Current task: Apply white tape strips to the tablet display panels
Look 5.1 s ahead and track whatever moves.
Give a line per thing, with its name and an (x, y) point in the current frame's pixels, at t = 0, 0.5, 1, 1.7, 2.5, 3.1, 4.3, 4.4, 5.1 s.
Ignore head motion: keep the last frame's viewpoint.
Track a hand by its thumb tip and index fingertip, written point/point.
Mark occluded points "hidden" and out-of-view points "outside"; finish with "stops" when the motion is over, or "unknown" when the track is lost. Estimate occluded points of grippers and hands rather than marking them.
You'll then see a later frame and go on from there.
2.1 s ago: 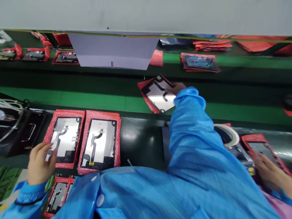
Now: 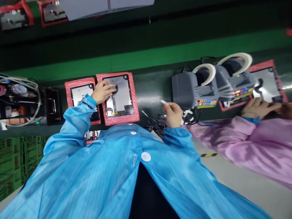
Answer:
white tape strip: (163, 102) (117, 89) (117, 89) hidden hidden (115, 89) stops
white tape strip: hidden hidden hidden (193, 107) (194, 109) (139, 98) (130, 97) (130, 97) (128, 97)
white tape strip: hidden hidden hidden hidden (210, 111) (151, 88) (137, 88) (137, 87) (131, 92)
left hand: (112, 93)/(115, 92) (114, 98)/(117, 94) (115, 99)/(118, 91) (128, 93)/(128, 87) (136, 97)/(137, 93) (138, 97)/(135, 100) (129, 96)/(125, 99) (128, 96)/(125, 99) (127, 91)/(126, 93)
right hand: (165, 103)/(165, 107) (119, 89)/(119, 91) (118, 89)/(119, 90) (198, 108)/(194, 110) (198, 109)/(206, 112) (141, 99)/(150, 91) (129, 96)/(137, 90) (130, 97)/(137, 90) (128, 97)/(133, 94)

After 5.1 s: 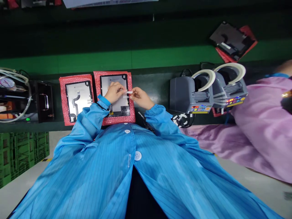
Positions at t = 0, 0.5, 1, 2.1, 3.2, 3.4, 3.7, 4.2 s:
tablet display panel on red bubble wrap: (115, 96) (115, 96) (115, 96) (113, 97) (79, 94) stops
tablet display panel on red bubble wrap: (231, 41) (231, 41) (231, 41) (231, 41) (214, 25) (210, 23) (205, 19) (196, 13)
left hand: (125, 90)/(124, 92) (124, 92)/(122, 95) (124, 92)/(122, 95) (104, 94)/(100, 95) (75, 98)/(76, 100) unknown
right hand: (126, 98)/(131, 94) (125, 92)/(130, 94) (127, 93)/(129, 95) (123, 95)/(130, 92) (189, 32)/(192, 29) unknown

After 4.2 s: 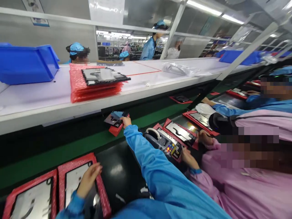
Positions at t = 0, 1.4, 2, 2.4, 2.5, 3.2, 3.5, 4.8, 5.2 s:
tablet display panel on red bubble wrap: (116, 119) (82, 190) stops
white tape strip: hidden (153, 179) (81, 180) (79, 179) stops
white tape strip: hidden hidden hidden hidden hidden (150, 175) (157, 175) (112, 179) (92, 185)
white tape strip: hidden hidden hidden hidden hidden hidden hidden (120, 164) (99, 168)
left hand: (100, 169)/(99, 166) (69, 178)/(70, 174) (79, 191)/(84, 180) (79, 191)/(85, 180) (79, 191)/(85, 178) (79, 184)/(83, 171) (90, 181)/(94, 170) (105, 181)/(105, 176) (92, 182)/(90, 187)
right hand: (119, 112)/(120, 111) (157, 173)/(158, 177) (88, 174)/(89, 177) (86, 174)/(86, 176) (86, 174)/(86, 176) (147, 174)/(147, 179) (157, 172)/(157, 177) (114, 179)/(123, 169) (93, 184)/(103, 169)

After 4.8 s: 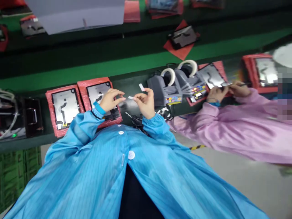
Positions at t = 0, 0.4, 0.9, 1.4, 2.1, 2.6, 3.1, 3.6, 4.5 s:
tablet display panel on red bubble wrap: (103, 102) (103, 102) (103, 102) (103, 102) (103, 102) (103, 102) (103, 102) (102, 103) (71, 111)
white tape strip: (131, 98) (112, 99) (114, 101) stops
white tape strip: (141, 87) (119, 88) (120, 91) (119, 92) (114, 97) (113, 98) (114, 100) (55, 69) (55, 69)
left hand: (124, 98)/(123, 96) (110, 98)/(109, 101) (112, 101)/(112, 103) (112, 102)/(112, 104) (109, 96)/(109, 98) (109, 98)/(109, 100) (111, 100)/(111, 102) (92, 101)/(88, 99) (60, 117)/(56, 119)
right hand: (132, 98)/(142, 93) (113, 98)/(121, 91) (114, 100)/(120, 93) (116, 101)/(120, 94) (114, 94)/(118, 98) (111, 97)/(116, 98) (114, 99)/(116, 100) (111, 99)/(116, 100) (80, 107)/(81, 106)

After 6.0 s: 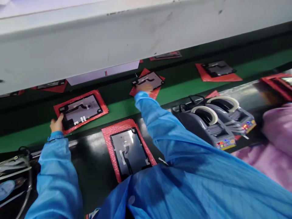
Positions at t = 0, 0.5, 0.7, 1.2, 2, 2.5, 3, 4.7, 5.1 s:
tablet display panel on red bubble wrap: (81, 111) (52, 122) stops
tablet display panel on red bubble wrap: (175, 109) (146, 98) (141, 95) (136, 158) (131, 158) (129, 156) stops
stack of display panels in red wrap: (81, 113) (68, 120) stops
white tape strip: hidden hidden hidden hidden hidden (213, 151) (131, 143) (117, 142) (117, 142)
left hand: (63, 114)/(60, 116) (103, 130)/(97, 128) (107, 117)/(108, 119) (122, 150)/(119, 148) (106, 145)/(106, 143) (114, 146)/(114, 144) (123, 156)/(125, 149) unknown

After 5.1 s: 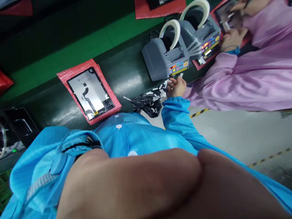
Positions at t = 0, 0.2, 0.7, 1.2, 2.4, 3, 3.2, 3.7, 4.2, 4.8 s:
tablet display panel on red bubble wrap: (91, 94) (91, 94) (91, 94) (91, 94) (91, 94) (91, 94) (91, 94) (91, 94) (91, 94) (90, 100)
white tape strip: (170, 82) (171, 77) (137, 85) (100, 91) (104, 92) stops
white tape strip: (181, 75) (182, 74) (146, 69) (106, 72) (108, 79) (102, 88) (103, 88) stops
right hand: (177, 79)/(177, 79) (175, 78)/(177, 77) (136, 84)/(146, 76) (98, 89)/(103, 77) (103, 91)/(106, 81) (98, 88)/(103, 90) (99, 87)/(104, 87) (103, 89)/(105, 89) (101, 87)/(109, 88) (98, 93)/(104, 87)

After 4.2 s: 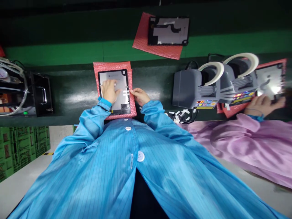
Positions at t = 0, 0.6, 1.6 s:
tablet display panel on red bubble wrap: (114, 92) (113, 96) (72, 93)
tablet display panel on red bubble wrap: (168, 31) (168, 31) (145, 30)
left hand: (117, 89)/(114, 85) (100, 94)/(98, 97) (80, 88)/(77, 85)
right hand: (127, 89)/(133, 92) (123, 93)/(131, 90) (155, 43)/(160, 41)

